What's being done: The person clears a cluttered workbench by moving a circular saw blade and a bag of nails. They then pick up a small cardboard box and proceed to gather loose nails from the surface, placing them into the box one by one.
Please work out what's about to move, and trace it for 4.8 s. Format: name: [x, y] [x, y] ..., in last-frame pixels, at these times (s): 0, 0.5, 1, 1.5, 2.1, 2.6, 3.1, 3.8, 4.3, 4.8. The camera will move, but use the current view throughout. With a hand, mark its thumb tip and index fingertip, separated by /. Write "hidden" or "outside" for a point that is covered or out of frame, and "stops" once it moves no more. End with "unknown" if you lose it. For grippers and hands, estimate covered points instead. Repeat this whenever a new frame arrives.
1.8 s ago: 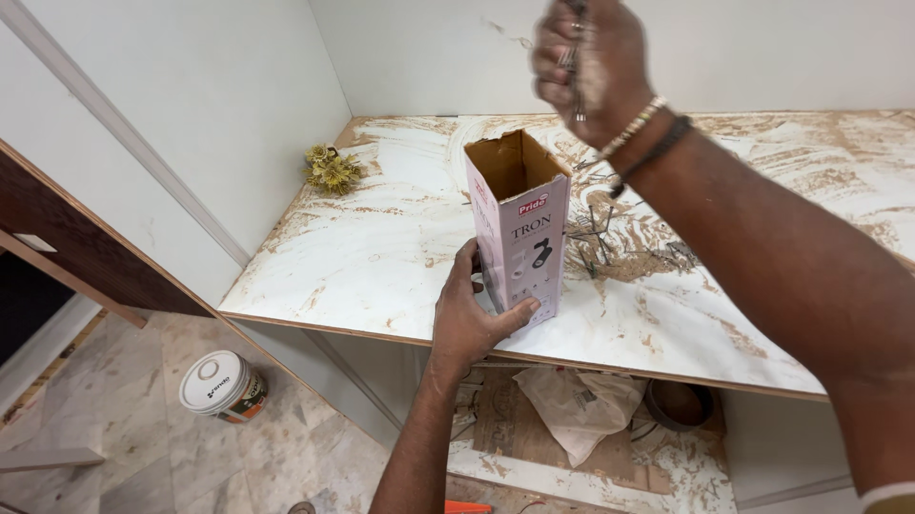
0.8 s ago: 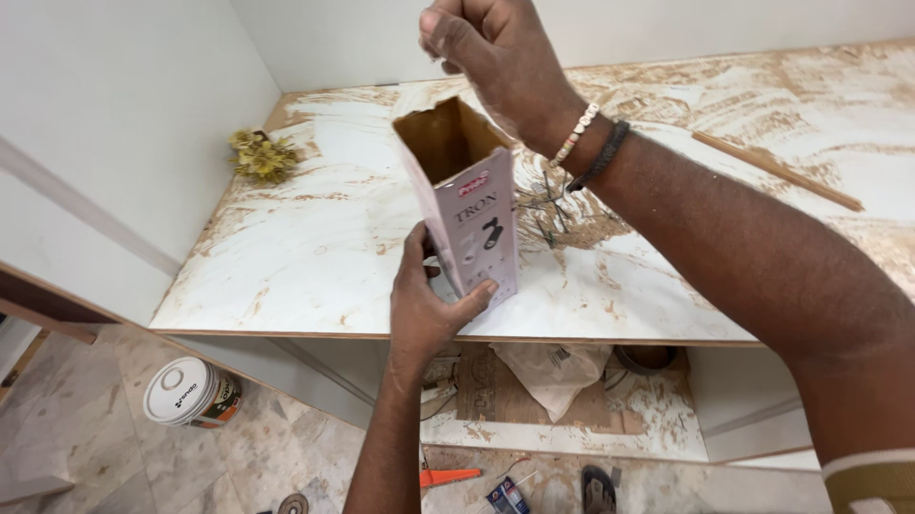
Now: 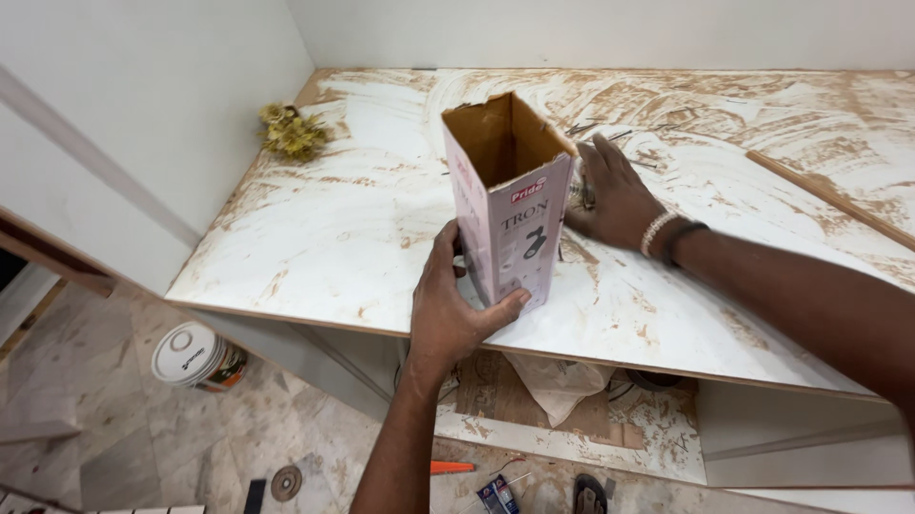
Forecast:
handful of nails and sawdust: [579, 188] [597, 180] [616, 172] [599, 212] [611, 216] [645, 93] [516, 91] hidden hidden hidden
right hand: [557, 213]/[588, 142] [547, 224]/[540, 197] [600, 188]/[631, 159] [588, 214]/[606, 203] [595, 218]/[610, 209] [645, 32]/[641, 90] outside/[510, 33] [595, 77]/[565, 75] [581, 254]/[621, 178] [628, 116]/[664, 91]

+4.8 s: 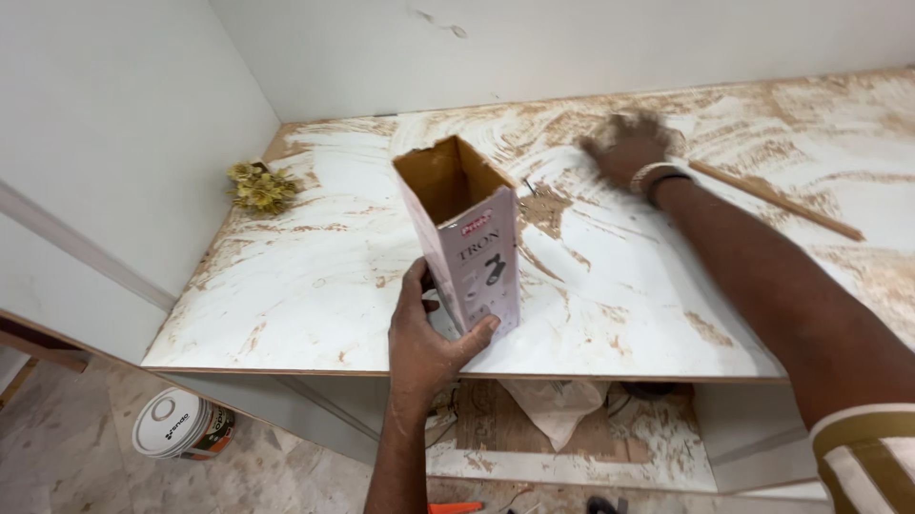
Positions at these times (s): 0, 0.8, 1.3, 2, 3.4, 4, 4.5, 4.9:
pink open-top cardboard box: [465, 240] [464, 237] [461, 241] [476, 240] [514, 214] [526, 219] [540, 220] [540, 220]
left hand: [496, 325]/[430, 258] [496, 319]/[429, 257] [494, 318]/[427, 258] [503, 312]/[437, 255] [521, 297]/[478, 272] [542, 306]/[471, 245] [468, 357]/[443, 344] [496, 334]/[460, 321]
right hand: [576, 143]/[607, 117] [569, 208]/[589, 217] [600, 204]/[605, 169] [645, 262]/[643, 234] [751, 223]/[748, 218] [544, 103]/[536, 93] [722, 276]/[685, 221] [755, 287]/[722, 233]

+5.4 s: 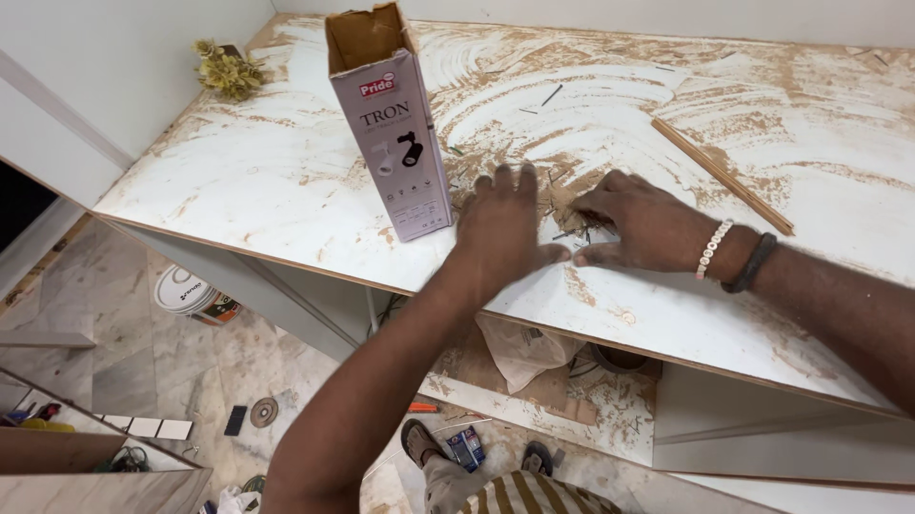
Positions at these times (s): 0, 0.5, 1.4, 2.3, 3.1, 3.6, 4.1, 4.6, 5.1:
left hand: [564, 260]/[527, 178] [577, 237]/[576, 232] [379, 30]/[379, 22] [557, 240]/[542, 237] [352, 32]/outside [565, 273]/[541, 217] [564, 237]/[556, 229] [537, 173]/[540, 162] [419, 87]/[413, 74]
right hand: [579, 263]/[577, 206] [616, 247]/[609, 235] [618, 264]/[636, 205] [641, 244]/[636, 225] [433, 41]/[437, 10] [656, 298]/[662, 244] [617, 282]/[608, 253] [630, 282]/[633, 270] [560, 163]/[584, 167]

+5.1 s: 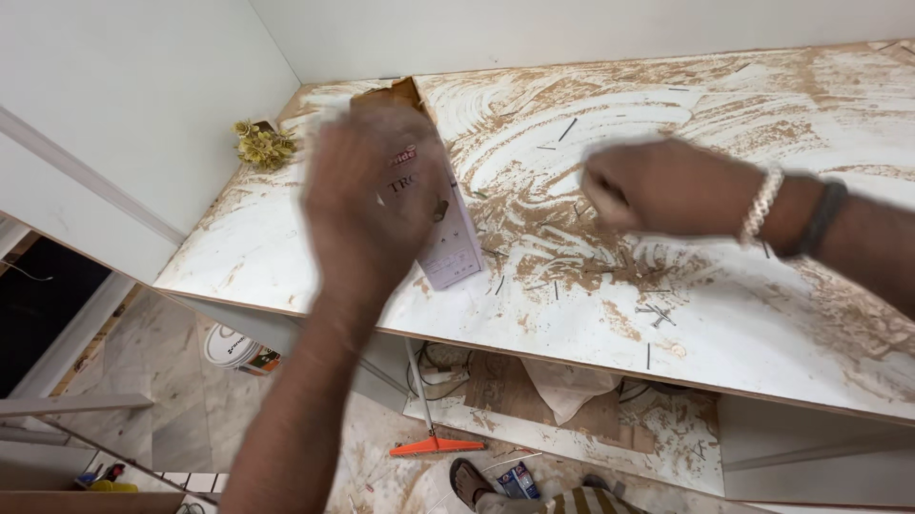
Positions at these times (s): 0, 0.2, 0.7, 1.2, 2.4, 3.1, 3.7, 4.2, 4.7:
pink open-top cardboard box: [443, 226] [443, 226] [443, 226] [443, 226] [427, 184] [329, 179] [301, 189] stops
left hand: [444, 155]/[438, 145] [601, 316]/[586, 298] [581, 293]/[577, 275] [592, 256]/[582, 248] [444, 238]/[409, 162] [350, 228]/[320, 167] [325, 245]/[299, 197] [329, 249]/[311, 214] [326, 246]/[298, 191]
right hand: [586, 202]/[611, 202] [450, 53]/[463, 49] [625, 296]/[615, 266] [671, 322]/[667, 303] [660, 297]/[661, 281] [266, 77]/[269, 73] [594, 134]/[590, 127] [569, 129]/[566, 119] [519, 146]/[536, 147]

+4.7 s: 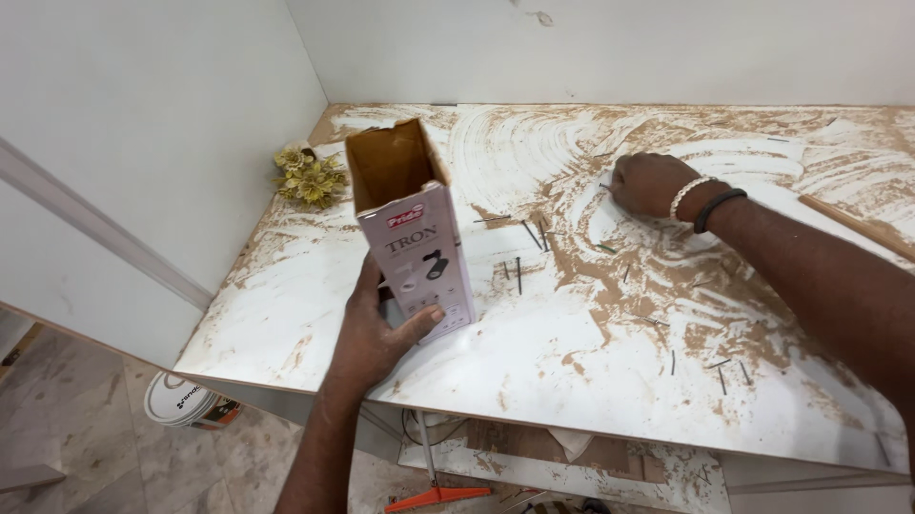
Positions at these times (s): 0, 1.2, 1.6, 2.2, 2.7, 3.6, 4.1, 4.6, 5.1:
left hand: [443, 313]/[394, 242] [449, 307]/[385, 227] [450, 308]/[381, 228] [451, 313]/[381, 231] [454, 314]/[386, 236] [403, 455]/[404, 431] [501, 463]/[532, 448] [467, 484]/outside [411, 0]/[424, 47]
right hand: [612, 186]/[626, 188] [574, 180]/[567, 202] [547, 226]/[556, 217] [582, 207]/[580, 209] [534, 239]/[550, 237] [516, 369]/[533, 357] outside/[517, 499] outside outside

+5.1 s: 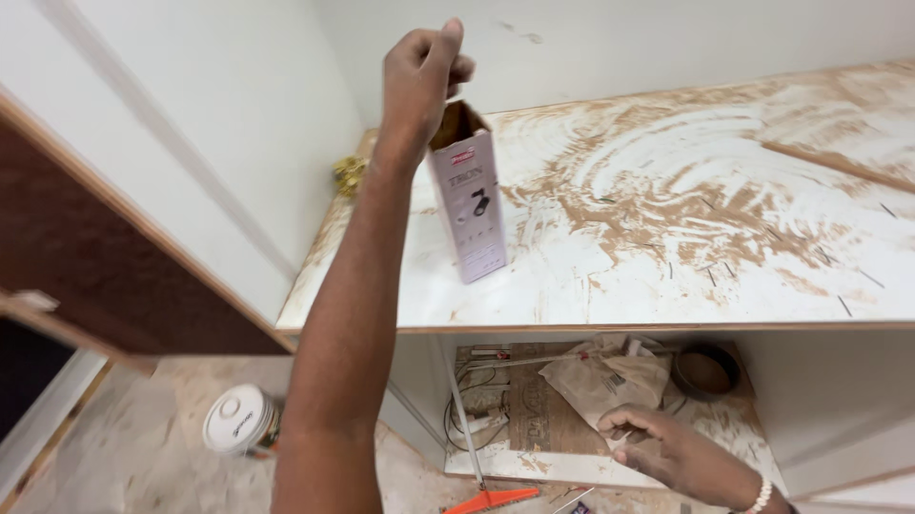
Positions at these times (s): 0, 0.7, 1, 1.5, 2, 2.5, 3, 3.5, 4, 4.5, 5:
left hand: [446, 22]/[454, 53] [543, 172]/[521, 141] [672, 303]/[654, 271] [706, 313]/[695, 279] [711, 288]/[700, 281] [704, 262]/[692, 261] [727, 287]/[717, 277] [730, 283]/[716, 277] [724, 308]/[708, 295] [714, 310]/[705, 294] [536, 144]/[523, 137]
right hand: [613, 455]/[601, 427] [824, 344]/[830, 325] [849, 340]/[879, 285] [825, 345]/[826, 328] [833, 343]/[827, 323] [834, 338]/[835, 326] [829, 343]/[833, 324] [829, 342]/[839, 331] [832, 337]/[843, 330] [831, 340]/[843, 333] [618, 159]/[649, 161]

